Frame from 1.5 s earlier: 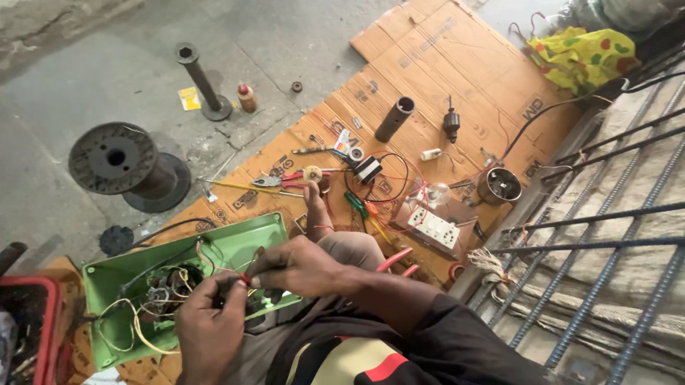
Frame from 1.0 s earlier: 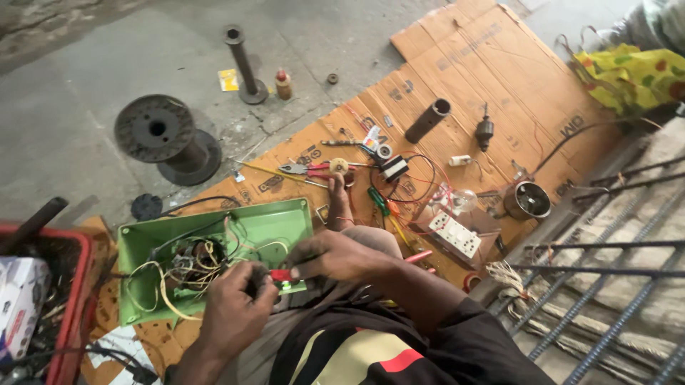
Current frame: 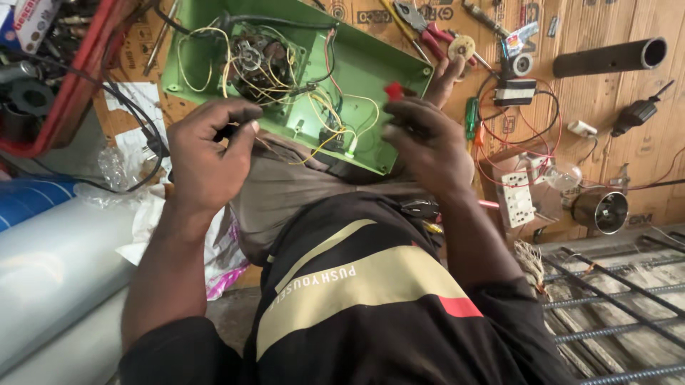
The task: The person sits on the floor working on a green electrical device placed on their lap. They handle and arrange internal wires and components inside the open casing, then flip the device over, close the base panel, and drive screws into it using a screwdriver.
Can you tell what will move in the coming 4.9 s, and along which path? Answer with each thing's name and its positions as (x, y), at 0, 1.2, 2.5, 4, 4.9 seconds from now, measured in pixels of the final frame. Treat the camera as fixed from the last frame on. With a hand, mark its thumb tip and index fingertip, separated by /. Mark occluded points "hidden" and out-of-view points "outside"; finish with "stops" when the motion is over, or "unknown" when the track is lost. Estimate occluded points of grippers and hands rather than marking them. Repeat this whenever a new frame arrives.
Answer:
green plastic appliance casing with motor and wires: (298, 80) (296, 68) stops
red electrical tape roll: (397, 95) (357, 58) (336, 58) (340, 83) (345, 84)
left hand: (253, 125)/(253, 110) (332, 82)/(334, 67) (325, 74)/(329, 61) (333, 63)/(334, 54) (323, 75)/(320, 52)
right hand: (391, 134)/(391, 111) (342, 69)/(342, 58) (335, 61)/(333, 42) (335, 89)/(350, 71) (356, 97)/(370, 62)

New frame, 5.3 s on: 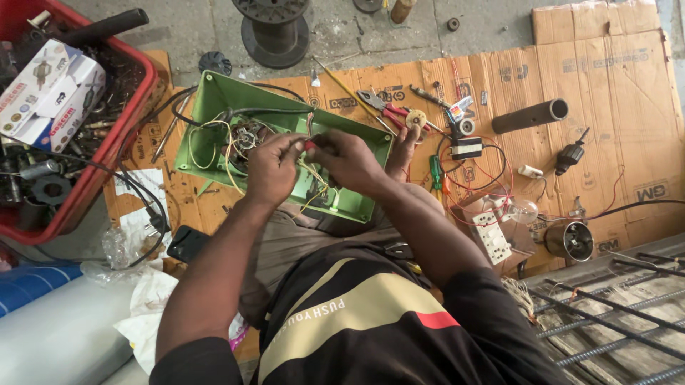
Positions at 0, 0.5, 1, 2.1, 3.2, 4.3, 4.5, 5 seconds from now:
red electrical tape roll: (312, 147) (318, 150) (319, 119) (321, 145) (326, 143) (333, 154) (335, 153) (330, 143)
left hand: (302, 144)/(305, 136) (305, 134)/(307, 128) (306, 155)/(313, 148) (309, 139)/(307, 131) (310, 141)/(295, 127) (313, 142)/(314, 134) (312, 133)/(313, 128) (321, 142)/(324, 133)
right hand: (309, 152)/(312, 147) (323, 160)/(326, 157) (327, 131)/(328, 84) (320, 150)/(332, 122) (328, 149)/(336, 104) (340, 163)/(345, 128) (338, 163)/(340, 130) (334, 161)/(341, 102)

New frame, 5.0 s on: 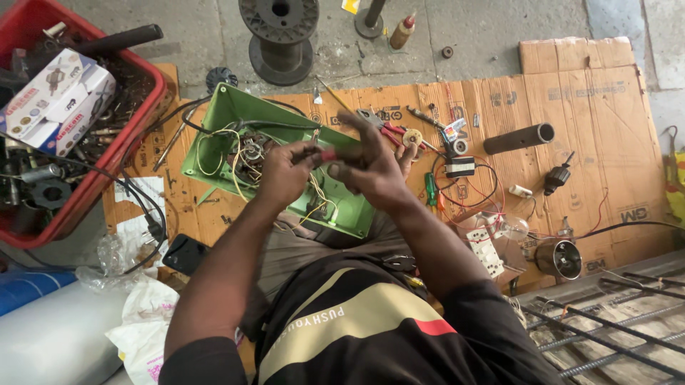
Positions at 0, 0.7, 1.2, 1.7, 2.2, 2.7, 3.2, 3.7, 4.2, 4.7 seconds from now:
green plastic appliance casing with motor and wires: (284, 158) (283, 157) (285, 158) (286, 158) (285, 158) (286, 158) (301, 157) (302, 153) (287, 159) (284, 158)
red electrical tape roll: (332, 156) (332, 169) (330, 180) (325, 135) (332, 172) (331, 171) (342, 121) (355, 150) (339, 171) (324, 130)
left hand: (322, 156)/(324, 147) (312, 154)/(312, 147) (314, 148)/(311, 139) (315, 165)/(313, 157) (313, 160)/(316, 146) (310, 146)/(312, 139) (339, 150)/(339, 142) (335, 136)/(328, 128) (309, 141)/(311, 138) (319, 164)/(320, 155)
right hand: (335, 173)/(343, 118) (337, 175)/(345, 140) (336, 189)/(341, 162) (337, 151)/(339, 101) (341, 185)/(346, 159) (338, 181)/(343, 159) (360, 137)/(353, 90) (357, 162)/(365, 136) (341, 180)/(350, 162) (332, 137)/(334, 94)

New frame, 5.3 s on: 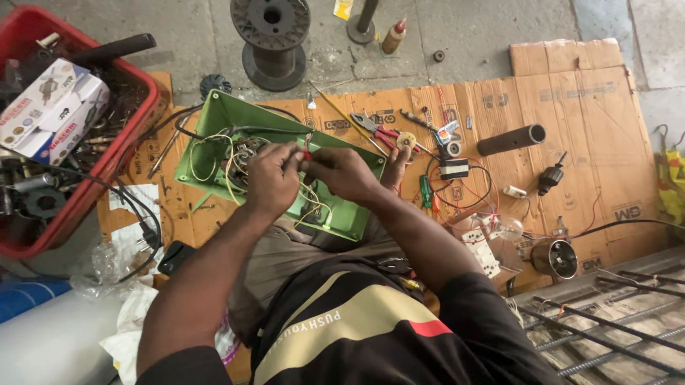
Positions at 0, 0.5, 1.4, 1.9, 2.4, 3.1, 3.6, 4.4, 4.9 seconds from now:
green plastic appliance casing with motor and wires: (278, 164) (277, 163) (282, 168) (276, 166) (285, 165) (275, 164) (266, 176) (266, 176) (281, 163)
red electrical tape roll: (307, 157) (313, 166) hidden hidden (431, 211) (432, 182) (187, 126) hidden hidden
left hand: (298, 152)/(298, 144) (295, 148)/(298, 143) (266, 149)/(268, 143) (265, 142)/(266, 139) (294, 155)/(288, 150) (325, 168)/(307, 136) (233, 225)/(221, 216) (55, 110)/(41, 90) (302, 211)/(304, 210)
right hand: (305, 166)/(307, 164) (321, 180)/(316, 165) (270, 154)/(270, 154) (243, 242)/(237, 234) (433, 184)/(427, 182) (432, 177)/(431, 163) (200, 112)/(190, 100) (377, 187)/(365, 163) (359, 205)/(355, 188)

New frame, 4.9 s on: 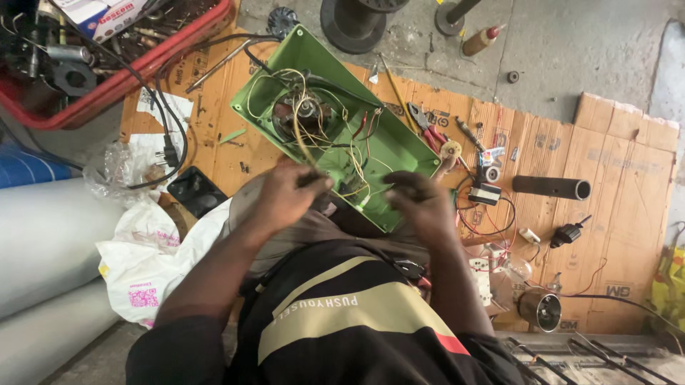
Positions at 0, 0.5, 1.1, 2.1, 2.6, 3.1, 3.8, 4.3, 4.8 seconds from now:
green plastic appliance casing with motor and wires: (334, 128) (333, 125) (332, 125) (336, 129) (331, 130) (341, 134) (353, 147) (361, 163) (314, 116)
left hand: (333, 182)/(332, 182) (326, 126)/(318, 121) (335, 138)/(334, 138) (343, 112)/(342, 107) (360, 148)/(355, 145) (241, 85)/(247, 85) outside unknown
right hand: (389, 197)/(390, 179) (372, 160)/(375, 154) (374, 164)/(374, 152) (368, 130)/(371, 122) (384, 139)/(383, 121) (482, 133)/(479, 127) (451, 175)/(441, 170) (452, 210)/(449, 203) (360, 184)/(359, 182)

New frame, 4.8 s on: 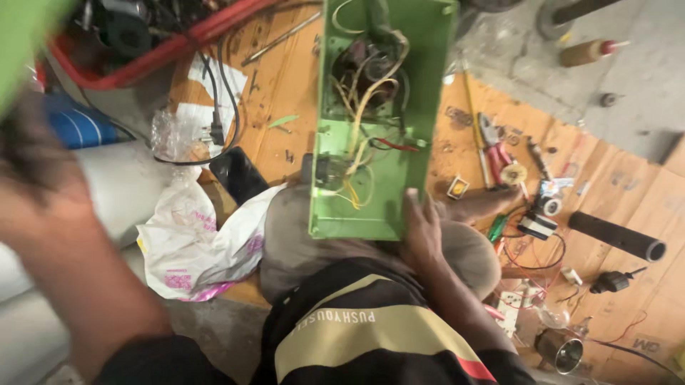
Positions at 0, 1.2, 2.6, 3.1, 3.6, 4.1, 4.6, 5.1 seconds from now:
green plastic appliance casing with motor and wires: (377, 118) (363, 127) (321, 131) (312, 109) (338, 130) (340, 129) (349, 119) (372, 131)
green vented base panel: (21, 37) (372, 133) (346, 124) (341, 113) (360, 126) (362, 127) (365, 128) (389, 151)
left hand: (30, 114)/outside (319, 215)/(312, 188) (284, 232)/(276, 211) (265, 226)/(261, 209) (288, 233)/(277, 208) (286, 221)/(280, 206) (294, 214)/(285, 210) (307, 183)/(287, 148)
right hand: (407, 193)/(404, 186) (382, 199)/(410, 165) (367, 236)/(401, 193) (356, 230)/(387, 186) (376, 235)/(403, 192) (380, 232)/(402, 194) (395, 188)/(398, 179) (402, 133)/(404, 93)

